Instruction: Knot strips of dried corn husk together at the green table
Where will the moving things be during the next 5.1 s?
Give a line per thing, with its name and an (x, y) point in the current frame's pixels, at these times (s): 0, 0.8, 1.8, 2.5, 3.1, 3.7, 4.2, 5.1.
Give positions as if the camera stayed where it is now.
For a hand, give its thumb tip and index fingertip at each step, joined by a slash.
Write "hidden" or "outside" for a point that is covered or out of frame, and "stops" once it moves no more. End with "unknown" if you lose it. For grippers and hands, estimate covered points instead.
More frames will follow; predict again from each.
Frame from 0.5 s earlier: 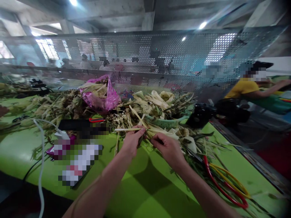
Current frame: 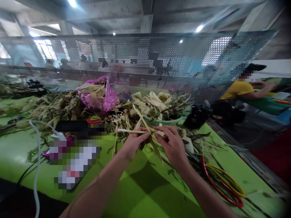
left hand: (150, 133)/(148, 132) (157, 141)/(155, 140) (148, 132)/(146, 129) (150, 133)/(148, 134) (151, 134)/(151, 135) (157, 143)/(156, 144) (146, 130)/(145, 133) (148, 135)/(147, 136)
right hand: (157, 134)/(155, 129) (155, 136)/(154, 135) (154, 136)/(155, 134) (155, 134)/(155, 133) (156, 132)/(158, 139) (154, 135)/(155, 137) (149, 139)/(152, 142) (148, 148)/(144, 148)

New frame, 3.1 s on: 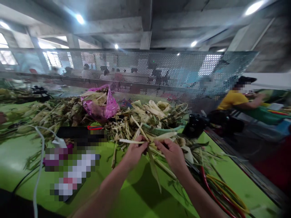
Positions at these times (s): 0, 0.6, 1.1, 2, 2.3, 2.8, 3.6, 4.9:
knotted corn husk strips: (149, 142) (154, 144) (146, 140) (147, 145) (148, 142) (147, 140) (152, 142) (154, 146)
left hand: (150, 142)/(150, 143) (156, 152)/(155, 152) (145, 138)/(144, 140) (147, 143)/(146, 144) (148, 139)/(146, 139) (148, 140)/(148, 138) (154, 145)/(152, 143) (155, 151)/(159, 148)
right hand: (155, 141)/(157, 147) (153, 143)/(154, 146) (148, 147)/(151, 150) (147, 156)/(144, 156) (154, 146)/(153, 145) (153, 148)/(148, 144) (155, 143)/(158, 144) (159, 139)/(156, 137)

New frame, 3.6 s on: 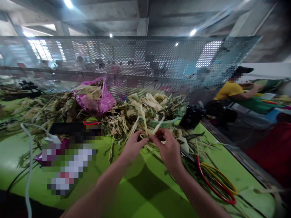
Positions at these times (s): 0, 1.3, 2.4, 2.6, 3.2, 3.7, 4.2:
knotted corn husk strips: (149, 135) (151, 139) (146, 141) (145, 140) (146, 139) (145, 140) (139, 133)
left hand: (151, 137)/(149, 135) (152, 144)/(156, 140) (148, 146)/(146, 142) (148, 146)/(145, 142) (152, 144)/(146, 142) (152, 149)/(149, 145) (141, 130)/(139, 130)
right hand: (152, 135)/(155, 136) (156, 132)/(153, 130) (150, 140)/(152, 144) (150, 139)/(148, 141) (153, 139)/(150, 132) (150, 141)/(145, 138) (141, 148)/(136, 147)

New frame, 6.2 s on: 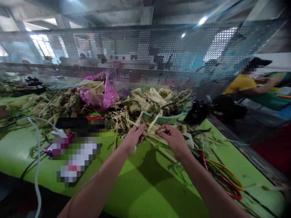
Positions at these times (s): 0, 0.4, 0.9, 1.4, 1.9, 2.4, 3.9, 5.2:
knotted corn husk strips: (148, 130) (155, 132) (154, 140) (158, 142) (161, 139) (156, 134) (149, 130) (148, 130)
left hand: (147, 125)/(146, 130) (155, 131)/(155, 138) (160, 143)/(162, 143) (166, 150)/(166, 155) (165, 144)/(167, 151) (156, 132)/(157, 138) (150, 128)/(149, 130) (149, 128)/(149, 129)
right hand: (157, 130)/(158, 131) (159, 129)/(159, 130) (159, 130)/(160, 119) (157, 131)/(159, 133) (163, 127)/(164, 125) (157, 130)/(159, 132) (160, 128)/(161, 127) (153, 131)/(150, 131)

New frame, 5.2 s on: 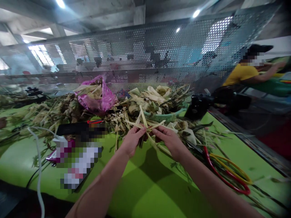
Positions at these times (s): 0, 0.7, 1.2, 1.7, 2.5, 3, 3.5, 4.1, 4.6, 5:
knotted corn husk strips: (147, 130) (154, 131) (153, 131) (157, 136) (159, 136) (150, 128) (154, 128) (151, 130) stops
left hand: (148, 127)/(148, 128) (156, 132)/(154, 135) (157, 137)/(156, 136) (161, 139)/(160, 140) (163, 141)/(162, 144) (149, 129)/(146, 127) (123, 116)/(150, 128) (155, 133)/(152, 130) (153, 133)/(151, 131) (152, 132)/(151, 132)
right hand: (152, 130)/(149, 131) (157, 128)/(160, 132) (159, 129)/(160, 125) (157, 131)/(158, 131) (158, 129)/(159, 131) (155, 132)/(155, 132) (159, 129)/(157, 130) (156, 133)/(154, 135) (154, 133)/(155, 134) (153, 131)/(153, 133)

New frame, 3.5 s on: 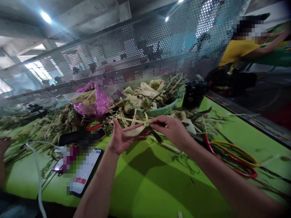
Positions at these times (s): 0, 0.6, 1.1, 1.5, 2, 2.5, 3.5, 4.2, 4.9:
left hand: (114, 118)/(143, 125) (148, 129)/(146, 127) (146, 129)/(145, 128) (145, 129)/(145, 128) (151, 132)/(153, 132) (145, 128)/(149, 128) (147, 128)/(148, 132) (148, 133)/(150, 133) (146, 131)/(148, 132)
right hand: (152, 125)/(150, 126) (150, 129)/(149, 131) (148, 129)/(150, 130) (147, 127)/(148, 130) (148, 129)/(148, 129) (149, 124)/(149, 127) (148, 129)/(150, 130) stops

